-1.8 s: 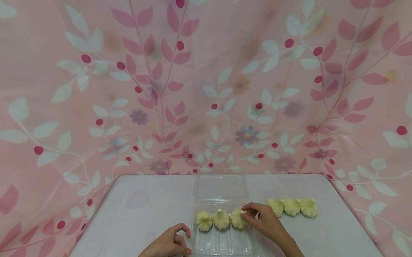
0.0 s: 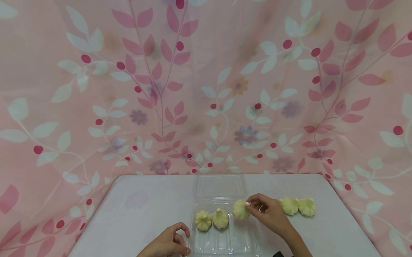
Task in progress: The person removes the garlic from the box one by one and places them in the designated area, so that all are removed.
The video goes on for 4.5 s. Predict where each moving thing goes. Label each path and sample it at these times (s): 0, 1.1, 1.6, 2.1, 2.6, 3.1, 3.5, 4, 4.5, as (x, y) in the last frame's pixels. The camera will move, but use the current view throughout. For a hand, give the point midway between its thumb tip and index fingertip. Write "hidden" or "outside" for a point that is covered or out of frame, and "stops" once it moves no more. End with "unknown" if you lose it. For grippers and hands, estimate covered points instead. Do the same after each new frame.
garlic bulb: (241, 210) (245, 200) (234, 234) stops
right hand: (246, 207) (254, 205) (249, 208) (241, 218) (231, 227) (223, 237) (220, 240) (221, 242) (225, 242)

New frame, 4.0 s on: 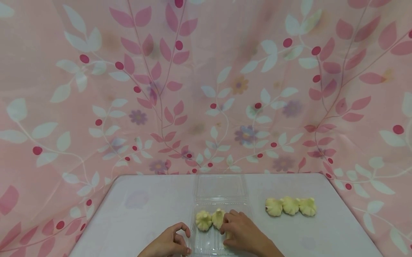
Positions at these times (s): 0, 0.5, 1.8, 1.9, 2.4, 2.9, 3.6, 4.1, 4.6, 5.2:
garlic bulb: (231, 235) (231, 237) (236, 234) (236, 234) (237, 232) (239, 228) (244, 221) (251, 216) (259, 215) (268, 219)
right hand: (221, 242) (226, 243) (229, 231) (229, 230) (233, 227) (237, 224) (245, 216) (254, 211) (262, 210) (271, 214)

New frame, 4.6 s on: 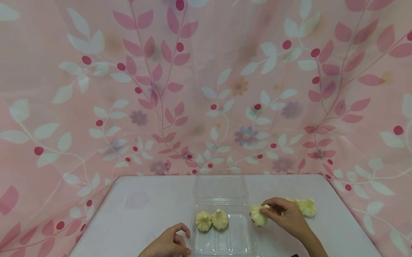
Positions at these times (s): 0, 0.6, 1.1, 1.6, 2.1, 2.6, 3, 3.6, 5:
garlic bulb: (259, 216) (268, 220) (271, 221) (276, 223) (278, 224) (279, 225) (281, 226) (277, 229) (277, 229)
right hand: (262, 211) (271, 215) (275, 216) (279, 217) (280, 218) (281, 219) (282, 219) (281, 216) (258, 210)

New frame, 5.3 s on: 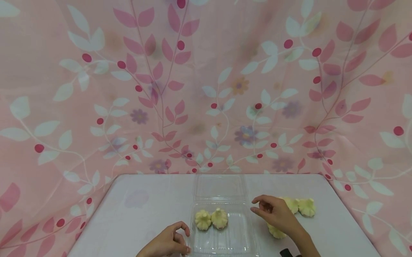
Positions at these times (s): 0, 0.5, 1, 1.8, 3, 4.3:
right hand: (252, 209) (243, 208) (238, 208) (233, 205) (223, 207) (218, 211)

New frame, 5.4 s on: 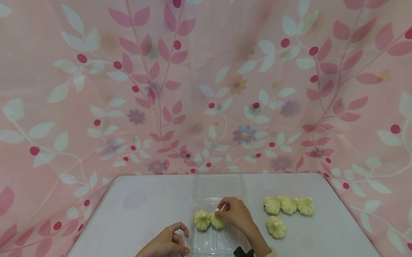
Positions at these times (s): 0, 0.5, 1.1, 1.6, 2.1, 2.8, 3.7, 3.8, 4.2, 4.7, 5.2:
garlic bulb: (218, 219) (218, 219) (222, 216) (227, 214) (235, 212) (244, 211) (259, 208) (261, 207) (269, 206) (279, 207) (286, 208)
right hand: (216, 214) (216, 212) (220, 209) (226, 208) (234, 205) (244, 205) (262, 201) (265, 201) (272, 200) (282, 199) (289, 200)

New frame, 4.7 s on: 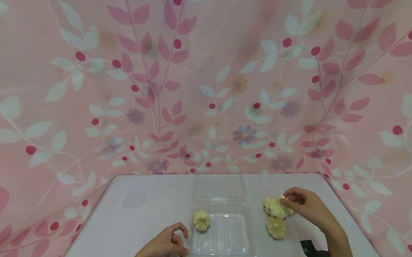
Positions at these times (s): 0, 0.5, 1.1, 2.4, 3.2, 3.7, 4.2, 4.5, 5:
garlic bulb: (279, 208) (287, 210) (291, 215) (294, 222) stops
right hand: (282, 200) (290, 201) (293, 206) (295, 215) (295, 215) (296, 214) (294, 213) (290, 210) (282, 208)

